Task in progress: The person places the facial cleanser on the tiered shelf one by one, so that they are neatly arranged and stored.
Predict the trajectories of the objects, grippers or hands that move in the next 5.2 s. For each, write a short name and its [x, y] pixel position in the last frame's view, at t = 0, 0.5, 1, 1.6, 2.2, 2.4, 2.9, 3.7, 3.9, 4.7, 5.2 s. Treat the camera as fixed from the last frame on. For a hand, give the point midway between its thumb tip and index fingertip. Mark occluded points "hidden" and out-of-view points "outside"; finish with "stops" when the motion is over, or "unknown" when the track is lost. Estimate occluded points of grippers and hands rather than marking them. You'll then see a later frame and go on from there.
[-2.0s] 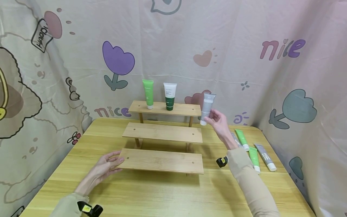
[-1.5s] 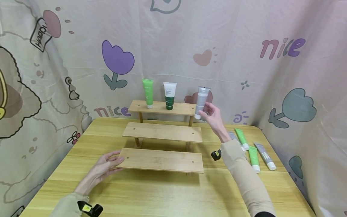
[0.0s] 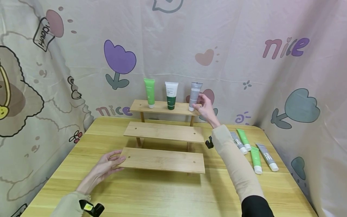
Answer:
right hand: [191, 100] [190, 99] [190, 99] [191, 99] [207, 113] [215, 123] [223, 137] [226, 140] [226, 141] [223, 143] [223, 144]

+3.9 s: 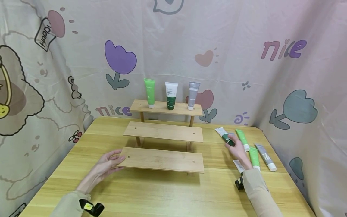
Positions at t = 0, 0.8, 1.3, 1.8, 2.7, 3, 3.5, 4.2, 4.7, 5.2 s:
white and dark green cleanser tube: [224, 136] [224, 136] [224, 137] [223, 141] [222, 146] [222, 149] [222, 153] stops
right hand: [225, 141] [222, 143] [222, 145] [222, 147] [223, 151] [223, 152] [221, 153] stops

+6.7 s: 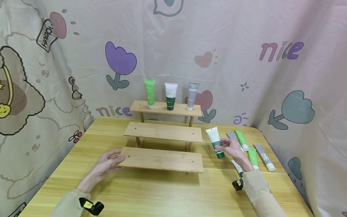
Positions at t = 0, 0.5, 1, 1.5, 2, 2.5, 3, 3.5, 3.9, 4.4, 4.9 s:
white and dark green cleanser tube: [216, 142] [216, 137] [214, 131] [208, 124] [199, 118] [190, 113] [181, 110] [170, 110] [162, 113] [154, 115] [150, 117]
right hand: [215, 145] [213, 140] [211, 134] [205, 127] [196, 120] [186, 116] [177, 113] [166, 113] [158, 115] [149, 118] [146, 119]

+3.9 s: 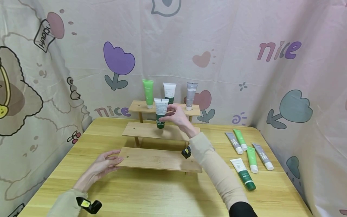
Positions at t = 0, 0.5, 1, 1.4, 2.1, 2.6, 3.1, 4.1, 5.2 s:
white and dark green cleanser tube: [161, 113] [153, 115] [149, 117] stops
gray cleanser tube with white cap: [234, 142] [234, 142] [234, 142] [234, 142] [234, 142] [234, 142] [234, 142] [233, 140] [226, 143]
right hand: [157, 115] [148, 118] [144, 119] [142, 120] [142, 119] [166, 123] [219, 138] [232, 146] [225, 148]

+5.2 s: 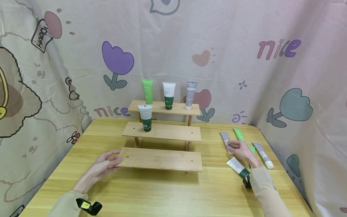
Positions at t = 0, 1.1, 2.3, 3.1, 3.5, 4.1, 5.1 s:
gray cleanser tube with white cap: [227, 143] [222, 147] [220, 148] [220, 148] [220, 146] [218, 141] [215, 134]
right hand: [225, 147] [222, 149] [220, 149] [220, 149] [219, 148] [217, 143] [212, 137]

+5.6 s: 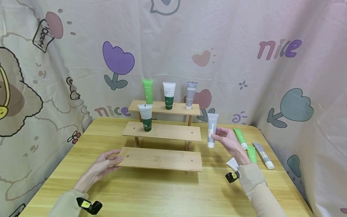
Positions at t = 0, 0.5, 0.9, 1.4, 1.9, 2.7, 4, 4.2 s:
gray cleanser tube with white cap: [212, 130] [209, 125] [204, 122] [197, 121] [190, 119] [180, 117] [169, 118] [169, 118]
right hand: [209, 134] [206, 129] [201, 126] [193, 124] [186, 123] [175, 120] [165, 121] [165, 120]

